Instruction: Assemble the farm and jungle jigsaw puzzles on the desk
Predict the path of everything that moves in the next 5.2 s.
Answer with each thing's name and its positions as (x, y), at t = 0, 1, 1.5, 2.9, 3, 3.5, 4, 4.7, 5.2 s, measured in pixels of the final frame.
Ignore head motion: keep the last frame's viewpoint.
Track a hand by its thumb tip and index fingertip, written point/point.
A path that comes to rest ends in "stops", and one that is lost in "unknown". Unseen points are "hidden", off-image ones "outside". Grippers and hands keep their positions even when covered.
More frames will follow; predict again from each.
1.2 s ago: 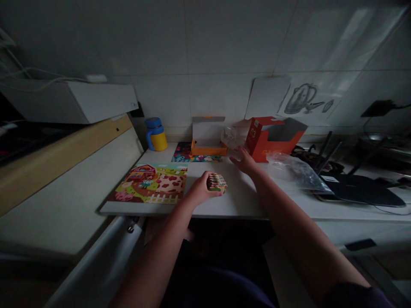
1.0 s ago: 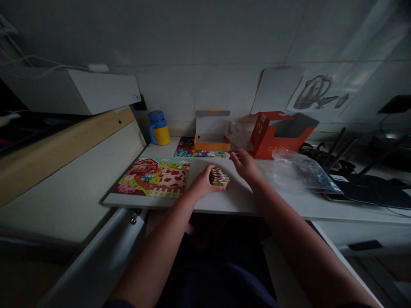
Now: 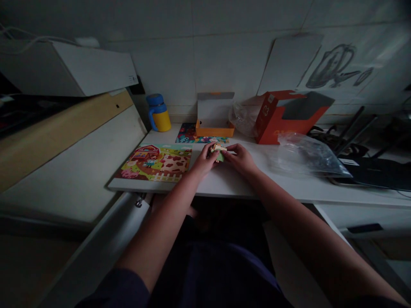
bright green jigsaw piece: hidden (225, 150) (232, 146) (252, 146) (252, 146) (252, 146) (250, 146) (240, 150) (240, 150)
orange and yellow jigsaw piece: hidden hidden (228, 143) (230, 147) (236, 154) (240, 169) (243, 165) stops
left hand: (220, 150)/(216, 142) (224, 156)/(214, 144) (224, 155)/(215, 144) (222, 160)/(218, 148) (222, 159)/(217, 148) (221, 159)/(216, 148) (219, 154)/(211, 146) (221, 155)/(213, 148) (225, 163)/(217, 149)
right hand: (223, 151)/(227, 151) (226, 150)/(227, 153) (232, 143)/(232, 147) (236, 161)/(240, 165) (242, 165)/(248, 166) (245, 179)/(248, 175) (255, 151)/(250, 149) (241, 179)/(236, 177) (225, 159)/(231, 162)

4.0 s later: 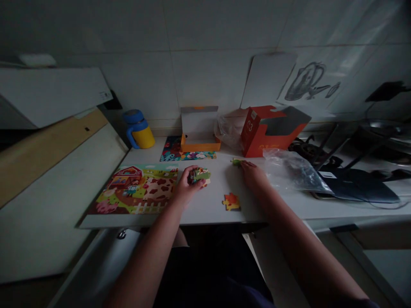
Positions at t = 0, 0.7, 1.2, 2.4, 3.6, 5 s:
stack of jigsaw pieces: (199, 176) (201, 178) (202, 180) (157, 156) (152, 153) (164, 157)
bright green jigsaw piece: (237, 163) (227, 167) stops
olive green jigsaw piece: (203, 175) (205, 176) (211, 181) (190, 170) (190, 169) (186, 169)
left hand: (206, 180)/(198, 168) (207, 181)/(199, 170) (212, 189)/(204, 172) (162, 154)/(154, 153) (157, 152)/(146, 150) (170, 156)/(160, 153)
right hand: (243, 169)/(238, 165) (230, 204)/(225, 201) (212, 183)/(218, 184) (190, 167)/(188, 162) (171, 195)/(164, 184) (188, 173)/(187, 167)

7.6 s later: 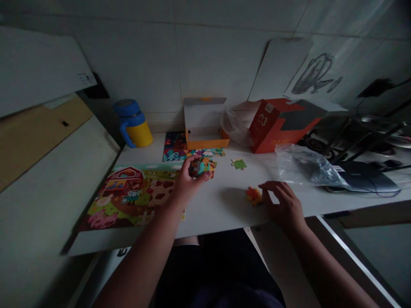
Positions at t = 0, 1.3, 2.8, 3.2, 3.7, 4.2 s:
stack of jigsaw pieces: (202, 168) (194, 163) (160, 155) (160, 155) (162, 155) (176, 158)
teal corner jigsaw piece: (205, 167) (221, 164) hidden (208, 202) (208, 202) hidden
left hand: (211, 174)/(200, 158) (200, 163)/(190, 156) (160, 150)/(152, 152) (159, 151)/(152, 151) (163, 151)/(154, 151) (184, 156)/(173, 152)
right hand: (263, 192)/(258, 189) (218, 173)/(223, 167) (189, 218)/(185, 212) (175, 226)/(171, 216) (193, 189)/(191, 179) unknown

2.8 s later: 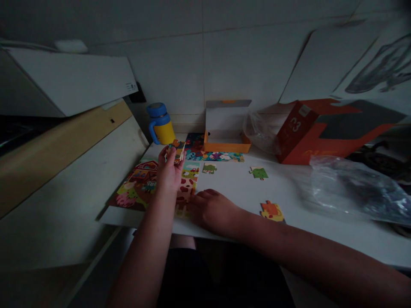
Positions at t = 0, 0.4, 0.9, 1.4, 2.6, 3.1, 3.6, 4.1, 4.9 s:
stack of jigsaw pieces: (176, 152) (176, 152) (177, 152) (189, 157) (209, 168) (204, 165) (198, 162) stops
brown and orange jigsaw piece: hidden hidden hidden hidden (222, 171) (227, 170) (226, 176) (216, 177) (213, 180)
left hand: (176, 147)/(170, 148) (175, 148)/(169, 148) (177, 148)/(172, 147) (196, 156)/(188, 151) (219, 176)/(212, 159) (213, 168)/(204, 156) (206, 163)/(195, 153) stops
right hand: (194, 216)/(192, 210) (180, 221)/(179, 210) (203, 189)/(203, 179) unknown

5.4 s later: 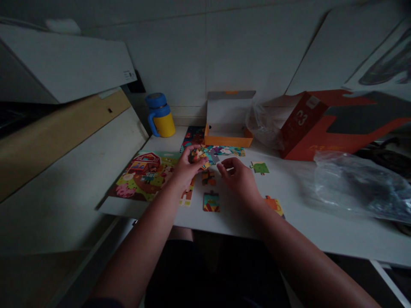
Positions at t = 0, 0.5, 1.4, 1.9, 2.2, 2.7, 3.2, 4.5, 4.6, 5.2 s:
yellow and teal jigsaw piece: hidden (218, 162) (221, 162) (221, 170) (215, 175) (212, 186) (217, 174) (209, 192) (209, 192) (209, 196)
right hand: (218, 166)/(221, 168) (224, 164)/(226, 156) (223, 168)/(227, 160) (227, 172)/(225, 165) (219, 178)/(217, 170) (216, 184)/(214, 180) (222, 175)/(221, 170) (214, 194)/(210, 187) (214, 194)/(210, 188) (207, 204)/(201, 196)

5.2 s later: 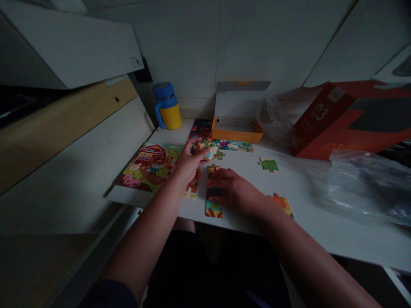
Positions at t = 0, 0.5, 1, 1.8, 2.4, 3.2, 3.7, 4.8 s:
stack of jigsaw pieces: (203, 150) (203, 150) (203, 149) (203, 149) (195, 145) stops
left hand: (212, 148)/(202, 141) (212, 149)/(202, 141) (212, 149)/(201, 141) (212, 149)/(201, 141) (202, 142)/(190, 137) stops
right hand: (212, 198)/(206, 190) (212, 198)/(207, 195) (212, 201)/(209, 190) (212, 215)/(207, 192) (219, 156)/(219, 151) (220, 161)/(220, 147) (220, 155)/(216, 150) (215, 161)/(212, 157)

